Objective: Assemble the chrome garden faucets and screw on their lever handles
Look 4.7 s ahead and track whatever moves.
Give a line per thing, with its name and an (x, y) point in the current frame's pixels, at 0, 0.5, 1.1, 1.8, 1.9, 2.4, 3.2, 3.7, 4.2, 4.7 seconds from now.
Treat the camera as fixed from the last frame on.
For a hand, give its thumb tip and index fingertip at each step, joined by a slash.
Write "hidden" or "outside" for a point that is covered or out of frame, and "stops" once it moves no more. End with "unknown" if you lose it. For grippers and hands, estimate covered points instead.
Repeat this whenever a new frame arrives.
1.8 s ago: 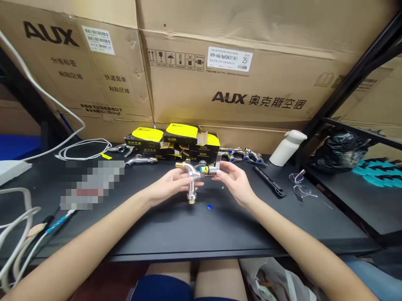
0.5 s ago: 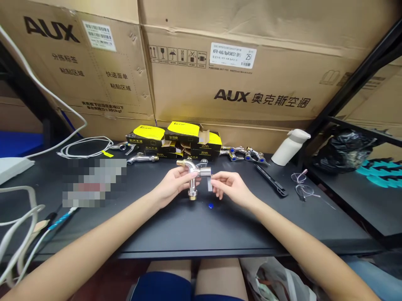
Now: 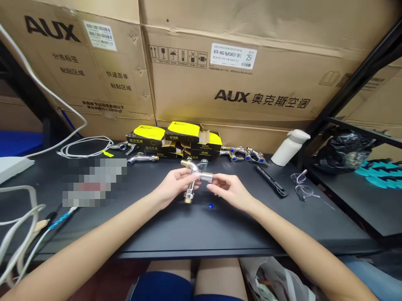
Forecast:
chrome faucet body with brass ends: (192, 176) (193, 176) (198, 181) (209, 169) (227, 157) (251, 158) (244, 158) (242, 163) stops
chrome lever handle with attached cartridge: (207, 177) (208, 176) (214, 187) (224, 176) (239, 166) (263, 163) (255, 164) (252, 167) stops
chrome faucet body with brass thread: (143, 158) (143, 158) (143, 158) (143, 158) (143, 158) (143, 158) (143, 158) (144, 158) (161, 171) (173, 174)
left hand: (200, 176)/(203, 173) (201, 177)/(202, 174) (202, 190)/(205, 181) (198, 172)/(202, 167) (195, 170)/(199, 166) (194, 170)/(198, 168) (196, 178)/(197, 177) (151, 163)/(146, 157) (159, 165)/(162, 169) (181, 172)/(182, 168)
right hand: (210, 186)/(208, 185) (211, 195)/(211, 177) (214, 177)/(213, 191) (228, 163)/(226, 171) (243, 154)/(240, 162) (267, 152)/(267, 156) (253, 156)/(255, 158) (250, 162)/(252, 160) (251, 164)/(252, 163) (251, 154)/(250, 156)

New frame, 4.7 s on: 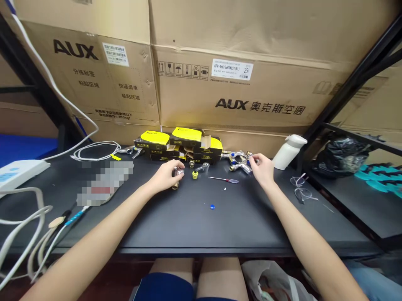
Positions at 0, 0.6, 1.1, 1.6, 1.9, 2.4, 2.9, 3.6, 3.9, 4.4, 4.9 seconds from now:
chrome faucet body with brass thread: (178, 176) (181, 176) (182, 176) (183, 176) (179, 176) (181, 176) (177, 173) (178, 170) (176, 167) (186, 181) (193, 189)
yellow valve cartridge: (195, 175) (195, 175) (196, 178) (207, 186) (210, 182) (209, 184) (208, 183) (208, 183) (208, 183) (208, 183) hidden
brass hose nozzle: (192, 164) (192, 164) (192, 164) (192, 164) (192, 164) (192, 164) (192, 164) (192, 164) (192, 163) (208, 166) (208, 179)
left hand: (185, 174)/(186, 171) (188, 179)/(192, 170) (197, 181)/(199, 179) (197, 176)/(195, 176) (177, 170)/(182, 168) (177, 181)/(188, 168) (175, 176)/(184, 169) (187, 169)/(184, 162) (182, 163)/(180, 158) (195, 176)/(197, 167) (202, 182)/(203, 180)
right hand: (251, 158)/(250, 160) (240, 161)/(239, 164) (230, 166)/(230, 169) (207, 189)/(206, 181) (211, 185)/(209, 179) (211, 187)/(207, 182) (210, 176)/(208, 170) (206, 168)/(204, 164) (192, 167)/(192, 166) (211, 166)/(206, 158) (210, 184)/(204, 179)

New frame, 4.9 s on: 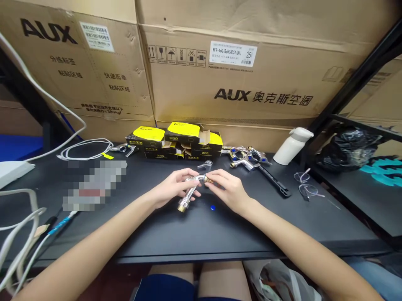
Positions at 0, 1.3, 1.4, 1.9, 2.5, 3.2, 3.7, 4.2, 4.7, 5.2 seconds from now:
chrome faucet body with brass thread: (190, 192) (182, 188) (183, 188) (187, 197) (186, 192) (184, 192) (184, 194) (187, 196) (190, 197) (194, 187)
left hand: (200, 182)/(201, 179) (198, 177)/(197, 187) (199, 177)/(196, 188) (204, 181)/(203, 186) (201, 176)/(202, 185) (201, 178)/(201, 188) (201, 179)/(202, 186) (203, 182)/(204, 183) (203, 185)/(199, 176) (199, 191)/(201, 178)
right hand: (210, 185)/(203, 179) (207, 188)/(201, 182) (208, 189)/(200, 185) (206, 187)/(203, 180) (208, 187)/(202, 183) (210, 188)/(201, 186) (208, 189)/(202, 182) (205, 191)/(204, 182) (206, 183)/(210, 190) (208, 184)/(207, 189)

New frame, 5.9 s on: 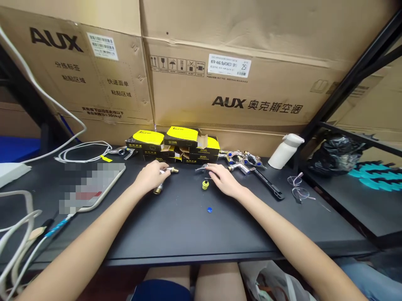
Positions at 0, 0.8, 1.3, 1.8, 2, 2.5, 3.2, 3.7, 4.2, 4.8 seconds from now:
chrome lever handle: (203, 168) (205, 174) (202, 178) (203, 180) (201, 184) (196, 182) (196, 187) stops
small silver screw: hidden (222, 190) hidden hidden hidden hidden (222, 191) (206, 180) (200, 184) (199, 186)
left hand: (170, 171)/(169, 170) (176, 169)/(177, 167) (179, 171)/(180, 171) (182, 173)/(184, 173) (190, 178)/(194, 174) (201, 189)/(203, 179) (201, 193)/(204, 188) (201, 191)/(203, 186) (202, 194)/(204, 189) (201, 194)/(204, 188)
right hand: (211, 174)/(205, 170) (212, 180)/(208, 170) (208, 183)/(206, 177) (206, 188)/(209, 181) (204, 191)/(207, 183) (206, 189)/(206, 173) (220, 188)/(220, 191) (209, 182)/(206, 181) (203, 188)/(199, 188) (204, 193)/(196, 191)

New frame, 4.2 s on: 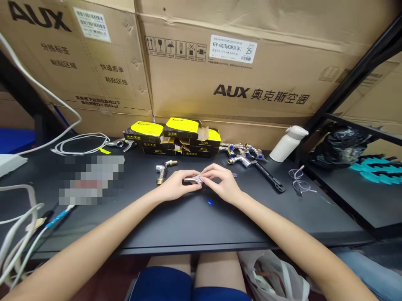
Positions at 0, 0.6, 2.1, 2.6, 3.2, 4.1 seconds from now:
right hand: (204, 180)/(200, 180) (205, 185)/(196, 184) (228, 158)/(229, 161) (227, 159)/(226, 166) stops

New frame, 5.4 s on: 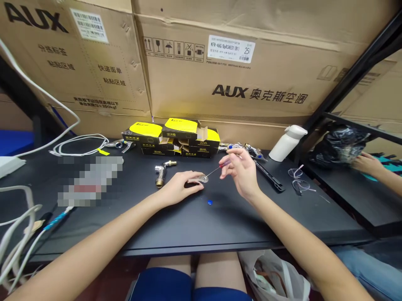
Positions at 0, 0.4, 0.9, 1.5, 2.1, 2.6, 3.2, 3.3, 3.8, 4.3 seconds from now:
chrome lever handle: (201, 179) (202, 183) (200, 178) (196, 173) (189, 168) (189, 173) (189, 167) (189, 166) (189, 166) (187, 169)
small silver screw: (205, 178) (207, 183) (204, 178) (199, 172) hidden hidden hidden (192, 163) (193, 164) hidden
small red-handled screwdriver: (223, 165) (224, 167) (223, 169) (224, 165) (211, 171) (208, 177) stops
left hand: (204, 187)/(207, 178) (205, 192)/(210, 182) (202, 186)/(206, 177) (198, 179)/(200, 172) (184, 167)/(190, 160) (185, 170)/(192, 167) (192, 169)/(193, 161) (193, 169)/(193, 160) (195, 171)/(195, 160) (190, 171)/(195, 163)
right hand: (231, 156)/(230, 156) (231, 156)/(234, 159) (228, 161)/(232, 162) (234, 159)/(231, 159) (215, 172)/(216, 173) (208, 178)/(208, 185) (209, 174)/(209, 176) (210, 173)/(212, 175) (210, 176)/(209, 178) (209, 176)/(209, 180)

